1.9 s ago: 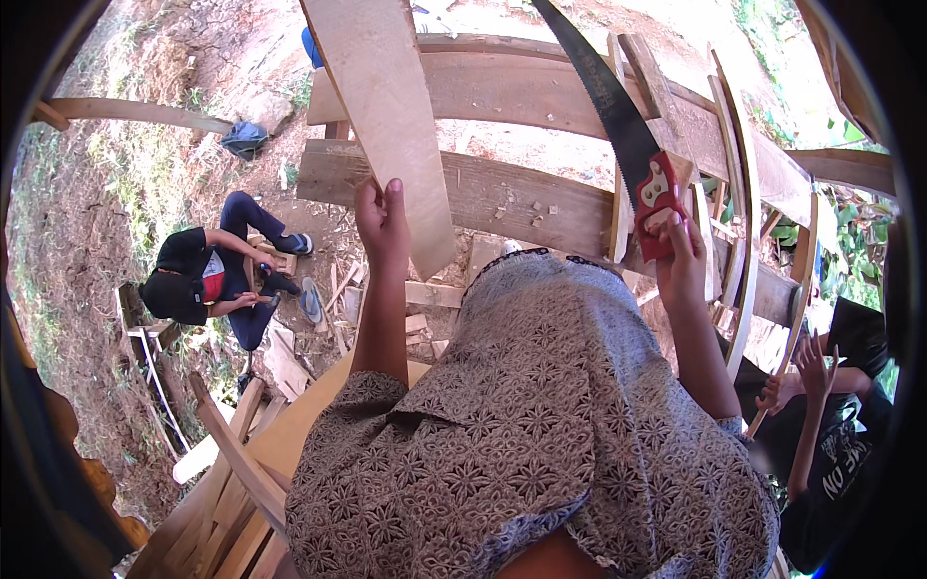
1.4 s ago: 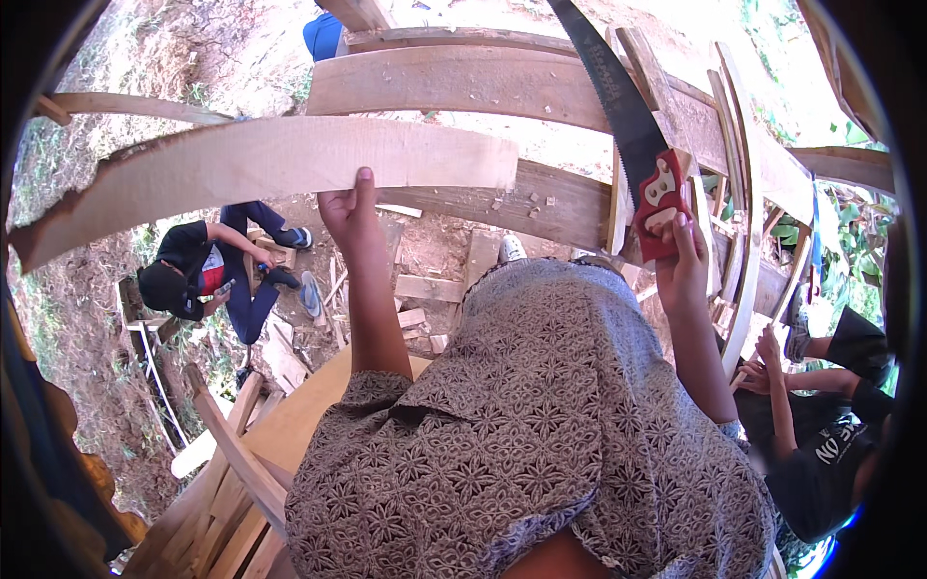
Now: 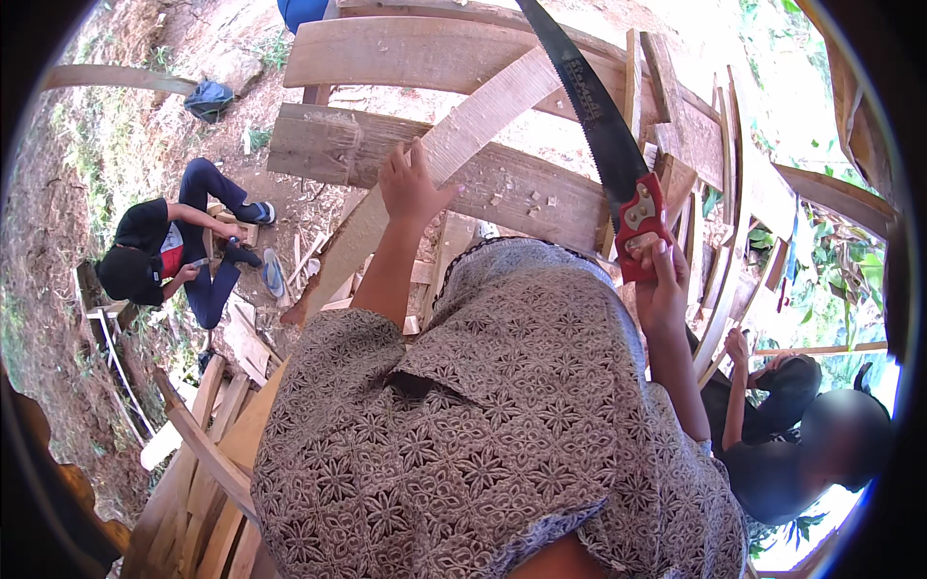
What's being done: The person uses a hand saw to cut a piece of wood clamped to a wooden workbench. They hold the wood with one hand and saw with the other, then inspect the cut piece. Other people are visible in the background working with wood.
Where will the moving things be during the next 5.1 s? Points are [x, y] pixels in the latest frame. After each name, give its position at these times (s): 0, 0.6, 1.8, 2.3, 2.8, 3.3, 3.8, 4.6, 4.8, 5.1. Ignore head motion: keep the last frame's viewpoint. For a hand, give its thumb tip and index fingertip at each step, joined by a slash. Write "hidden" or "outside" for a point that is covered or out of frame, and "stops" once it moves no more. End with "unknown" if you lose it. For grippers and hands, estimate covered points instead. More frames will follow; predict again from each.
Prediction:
hand saw with red handle: [610, 145] [588, 150] [557, 146] [517, 154] [538, 142] [528, 124] [473, 120] [474, 114] [451, 117] [487, 126]
light wooden plank with bark edge: [427, 159] [444, 152] [420, 216] stops
left hand: [454, 176]/[418, 143] [463, 176]/[421, 157] [427, 137]/[413, 140] [434, 138]/[422, 141] [424, 138]/[414, 140] [428, 139]/[415, 140] [432, 138]/[420, 142] [437, 139]/[425, 142] [433, 138]/[422, 143] [429, 138]/[418, 144]
right hand: [662, 241]/[646, 234] [661, 212]/[648, 197] [592, 172]/[575, 140] [548, 185]/[536, 152] [574, 172]/[563, 141] [585, 149]/[557, 114] [515, 143]/[499, 119] [510, 129]/[496, 105] [487, 130]/[473, 108] [527, 151]/[512, 125]

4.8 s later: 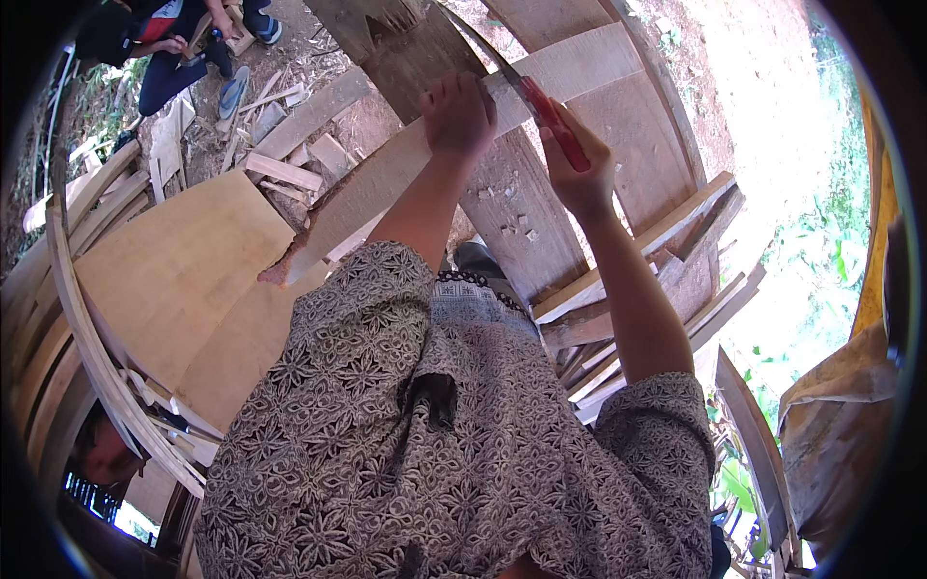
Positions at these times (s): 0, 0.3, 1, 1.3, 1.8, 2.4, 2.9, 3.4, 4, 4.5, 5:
hand saw with red handle: [524, 90] [545, 127] [518, 80] [534, 103] [546, 121] [546, 109] [537, 112] [588, 177] [524, 90] [584, 179] [538, 95]
left hand: [482, 88]/[468, 83] [479, 84]/[463, 81] [490, 95]/[476, 90] [483, 87]/[468, 83] [484, 81]/[469, 78] [490, 98]/[478, 92] [485, 85]/[469, 83] [476, 81]/[461, 75] [482, 88]/[466, 83] [475, 79]/[461, 75] [499, 96]/[485, 89]
right hand: [544, 133]/[552, 103] [556, 180]/[567, 146] [529, 115]/[537, 88] [544, 155]/[558, 123] [556, 179]/[570, 146] [567, 150]/[570, 106] [545, 167]/[562, 130] [601, 243]/[614, 195] [542, 137]/[550, 101] [591, 236]/[606, 196] [552, 121]/[561, 95]

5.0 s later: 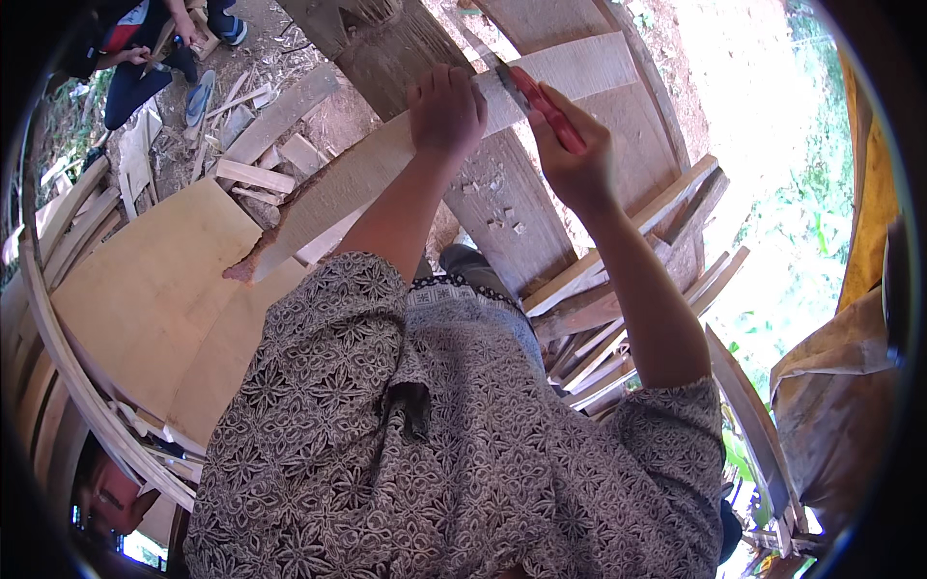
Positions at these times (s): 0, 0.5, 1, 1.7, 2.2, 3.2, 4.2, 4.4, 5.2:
hand saw with red handle: [519, 83] [518, 110] [530, 113] [574, 165] [528, 106] [593, 181] [540, 136] [574, 185] [503, 73]
light wooden plank with bark edge: [394, 145] [379, 140] [374, 138] [381, 141] [382, 140] [381, 144] [377, 139] [374, 137] [385, 144]
left hand: [474, 84]/[459, 78] [458, 77]/[441, 70] [455, 71]/[438, 67] [458, 79]/[445, 73] [459, 81]/[445, 72] [457, 77]/[444, 71] [455, 73]/[443, 69] [453, 69]/[439, 64] [464, 84]/[450, 77]
right hand: [534, 108]/[542, 81] [520, 163]/[538, 126] [532, 164]/[549, 117] [589, 206]/[587, 160] [535, 156]/[551, 116] [615, 238]/[620, 189] [547, 187]/[562, 153] [586, 236]/[595, 199] [514, 110]/[523, 80]

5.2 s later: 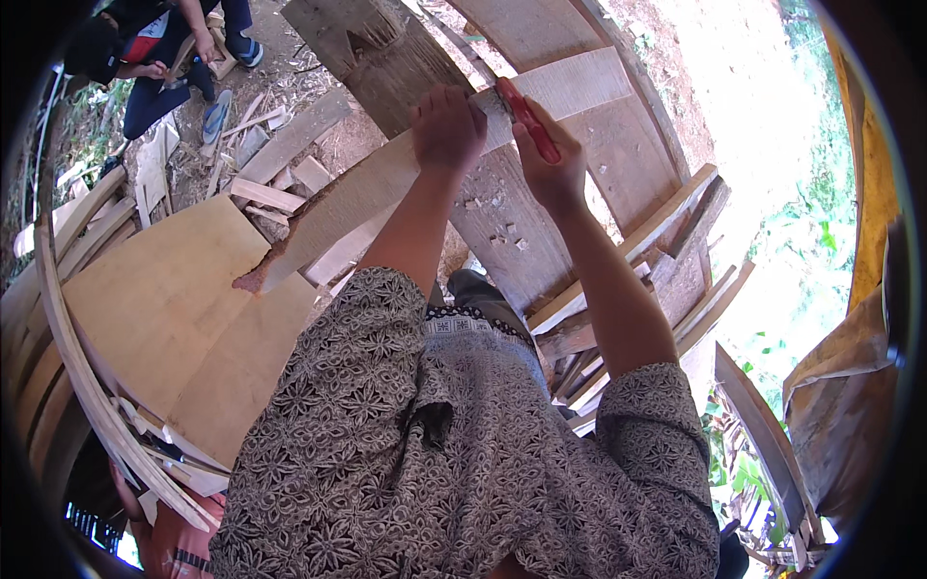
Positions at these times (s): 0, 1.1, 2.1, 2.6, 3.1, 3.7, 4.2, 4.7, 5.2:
hand saw with red handle: [508, 96] [546, 146] [530, 134] [535, 140] [584, 186] [523, 121] [528, 140] [594, 218] [514, 98]
right hand: [518, 131]/[528, 102] [559, 201]/[574, 162] [535, 186]/[550, 150] [545, 196]/[558, 160] [606, 239]/[616, 191] [528, 174]/[540, 138] [527, 191]/[543, 156] [606, 274]/[621, 222] [517, 116]/[513, 91]

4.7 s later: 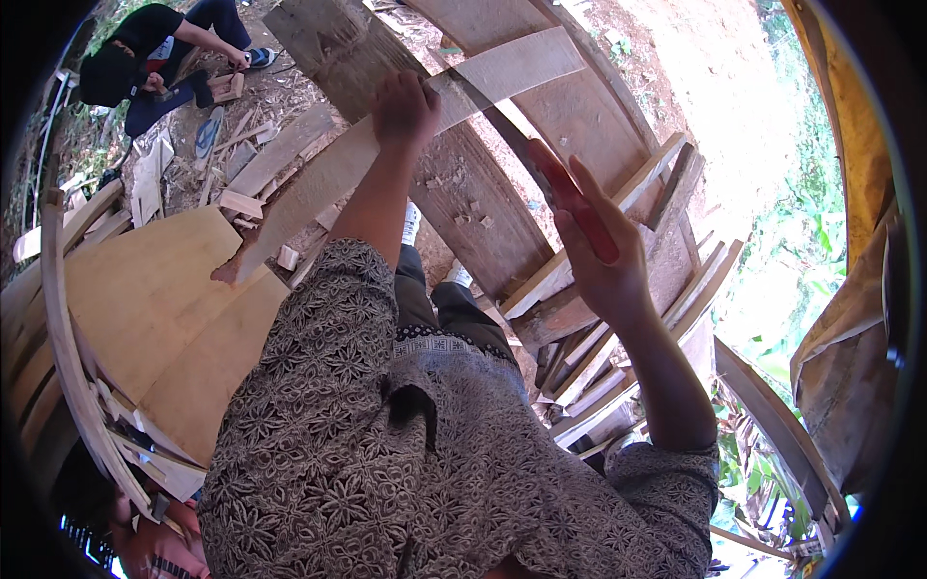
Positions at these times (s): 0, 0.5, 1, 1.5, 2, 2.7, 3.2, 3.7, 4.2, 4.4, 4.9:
hand saw with red handle: [537, 159] [460, 74] [469, 93] [465, 67] [443, 43] [469, 71] [495, 87] [491, 125] [487, 116] [486, 115] [489, 135]
left hand: [423, 84]/[412, 81] [438, 100]/[426, 95] [429, 88]/[414, 83] [431, 92]/[420, 87] [436, 100]/[427, 93] [439, 104]/[428, 97] [448, 118]/[429, 91] [453, 138]/[429, 87] [446, 126]/[420, 82] [448, 128]/[419, 85] [449, 125]/[431, 79]
right hand: [560, 216]/[567, 159] [464, 88]/[460, 68] [475, 147]/[486, 110] [464, 80]/[465, 60] [432, 36]/[439, 40] [492, 110]/[493, 75] [527, 130]/[516, 83] [502, 168]/[510, 138] [498, 168]/[508, 132] [498, 167]/[508, 129] [494, 190]/[509, 152]

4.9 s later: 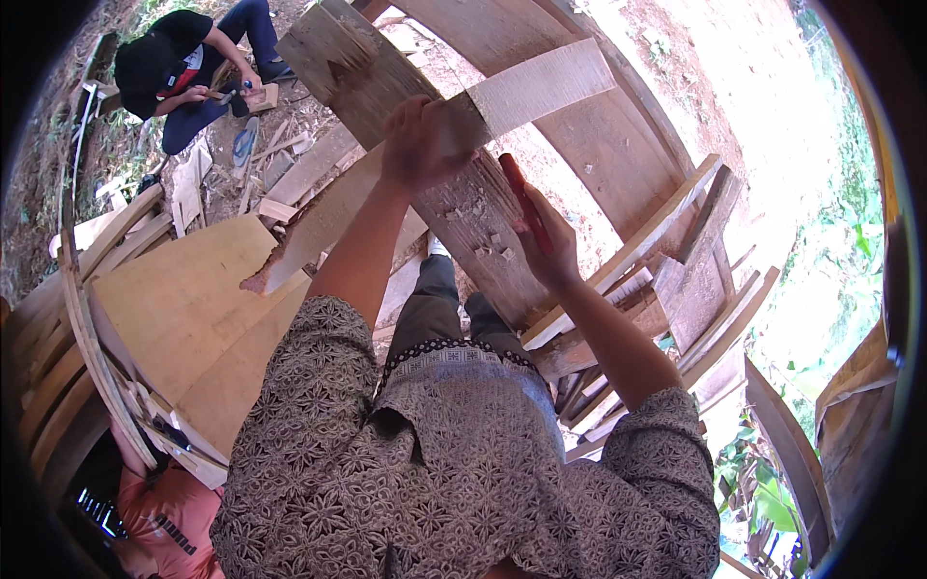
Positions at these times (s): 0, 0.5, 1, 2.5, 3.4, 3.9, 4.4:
hand saw with red handle: [507, 164] [519, 160] [521, 189] [498, 128] [463, 86] [451, 70] [450, 70]
light wooden plank with bark edge: [365, 181] [367, 174] [374, 187] [380, 186] stops
right hand: [512, 222]/[528, 182] [530, 221]/[543, 178] [529, 233]/[537, 194] [508, 175]/[519, 143] [472, 86]/[472, 78] [443, 71]/[446, 69] [459, 87]/[457, 80]

